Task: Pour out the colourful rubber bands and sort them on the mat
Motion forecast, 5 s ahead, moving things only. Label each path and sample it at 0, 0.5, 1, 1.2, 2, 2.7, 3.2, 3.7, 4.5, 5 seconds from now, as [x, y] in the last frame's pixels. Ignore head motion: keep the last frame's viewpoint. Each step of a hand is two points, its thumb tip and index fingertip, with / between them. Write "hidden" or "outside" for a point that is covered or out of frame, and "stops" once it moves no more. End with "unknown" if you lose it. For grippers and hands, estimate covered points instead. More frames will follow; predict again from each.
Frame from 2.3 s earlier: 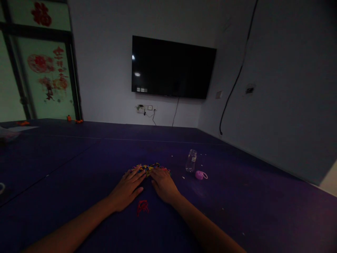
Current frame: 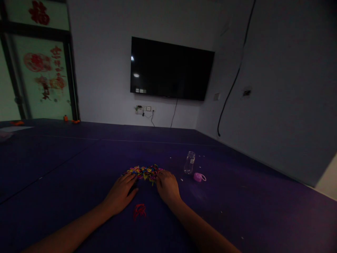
left hand: [138, 190]/[140, 179] [136, 186]/[136, 174] [139, 190]/[141, 178] [140, 191]/[143, 180] [137, 187]/[140, 183] [137, 188]/[140, 187] [138, 188]/[140, 188] [138, 190]/[129, 204] [137, 218]/[131, 222] [146, 215]/[137, 219]
right hand: [158, 178]/[154, 177] [150, 187]/[144, 181] [165, 181]/[157, 179] [166, 182]/[160, 181] [169, 178]/[163, 179] [167, 182]/[159, 182] [168, 180]/[158, 175] [150, 209]/[138, 215] [157, 195]/[146, 194] [159, 179]/[157, 173]

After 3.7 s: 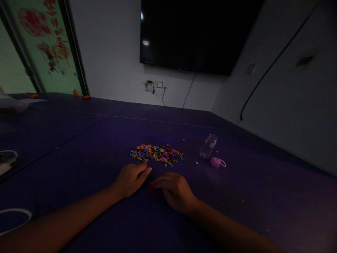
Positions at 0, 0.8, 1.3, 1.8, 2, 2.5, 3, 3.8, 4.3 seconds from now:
left hand: [151, 170]/[142, 181] [150, 194]/[144, 197] [160, 194]/[149, 195] [158, 194]/[147, 197] [156, 189]/[149, 196] [153, 170]/[148, 179] [144, 179]/[140, 183] [151, 176]/[142, 184] [151, 176]/[143, 185]
right hand: [163, 188]/[151, 192] [170, 175]/[159, 173] [171, 160]/[169, 153] [172, 158]/[169, 152] [173, 158]/[170, 151] [175, 157]/[170, 151] [158, 188]/[155, 193] [176, 161]/[170, 160] [175, 164]/[167, 159]

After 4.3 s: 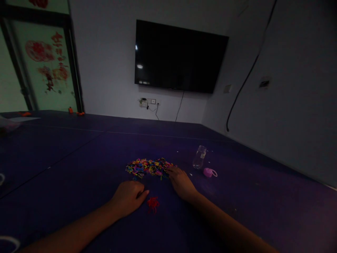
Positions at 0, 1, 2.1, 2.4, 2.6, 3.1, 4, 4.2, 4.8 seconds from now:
right hand: [170, 176]/[163, 172] [173, 173]/[165, 167] [169, 172]/[165, 173] [162, 172]/[157, 170] [165, 172]/[161, 170] [167, 170]/[161, 168] [164, 174]/[158, 168] stops

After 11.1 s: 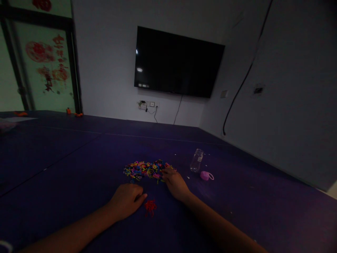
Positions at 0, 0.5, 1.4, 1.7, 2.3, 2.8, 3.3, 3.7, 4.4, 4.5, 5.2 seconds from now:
right hand: [163, 177]/[158, 177] [164, 175]/[160, 179] [163, 173]/[158, 167] [164, 172]/[159, 167] [163, 176]/[159, 176] [164, 173]/[158, 171] [155, 198]/[146, 202] [156, 189]/[150, 196] [161, 179]/[157, 184] [161, 179]/[157, 183] [163, 178]/[158, 172]

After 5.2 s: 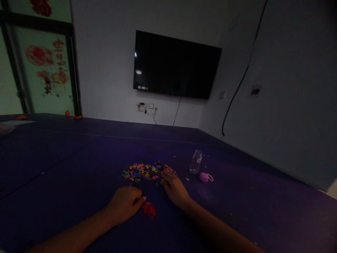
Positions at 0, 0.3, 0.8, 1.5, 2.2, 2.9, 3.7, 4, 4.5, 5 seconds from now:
right hand: [162, 180]/[157, 175] [162, 179]/[158, 173] [156, 202]/[154, 210] [156, 193]/[152, 196] [165, 177]/[164, 171] [167, 176]/[164, 170] [162, 182]/[159, 173] [161, 182]/[156, 177] [168, 173]/[165, 176] [168, 174]/[164, 176]

